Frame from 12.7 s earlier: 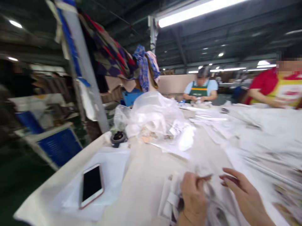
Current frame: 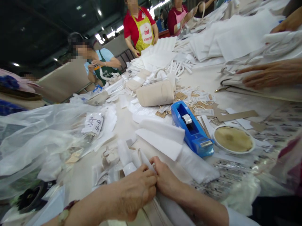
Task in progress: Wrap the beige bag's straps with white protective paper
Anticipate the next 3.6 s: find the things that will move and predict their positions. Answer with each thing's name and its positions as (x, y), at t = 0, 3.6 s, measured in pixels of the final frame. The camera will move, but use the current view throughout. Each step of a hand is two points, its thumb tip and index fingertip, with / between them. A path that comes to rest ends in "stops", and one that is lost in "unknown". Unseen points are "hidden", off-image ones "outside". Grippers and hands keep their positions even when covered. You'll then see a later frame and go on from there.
beige bag with wrapped straps: (137, 217) (120, 219)
white protective paper strip: (163, 196) (146, 175)
left hand: (141, 208)/(148, 203) (95, 222)/(90, 201)
right hand: (151, 174)/(148, 166) (148, 204)/(146, 207)

